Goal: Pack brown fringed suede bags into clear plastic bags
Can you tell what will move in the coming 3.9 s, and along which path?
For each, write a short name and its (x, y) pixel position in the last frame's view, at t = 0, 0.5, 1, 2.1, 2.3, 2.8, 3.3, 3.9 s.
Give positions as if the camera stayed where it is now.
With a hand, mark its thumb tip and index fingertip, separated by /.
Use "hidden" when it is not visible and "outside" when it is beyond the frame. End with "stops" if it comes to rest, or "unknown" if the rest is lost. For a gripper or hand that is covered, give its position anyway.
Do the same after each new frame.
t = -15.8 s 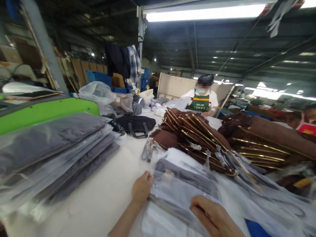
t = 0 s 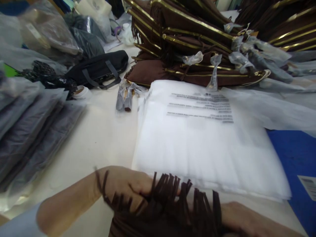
brown fringed suede bag: hidden (188, 229) outside stops
clear plastic bag with printed text: (207, 135) (207, 135) (207, 135) (190, 137) (190, 136) (195, 138) (194, 136) (191, 148)

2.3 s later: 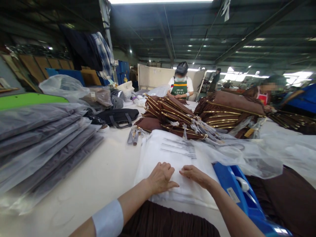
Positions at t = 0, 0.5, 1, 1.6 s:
left hand: (177, 187)/(173, 174) (160, 173)/(167, 168) (148, 160)/(153, 163) (137, 173)/(136, 170)
right hand: (178, 171)/(183, 176) (179, 170)/(185, 175) (205, 181)/(196, 177) unknown

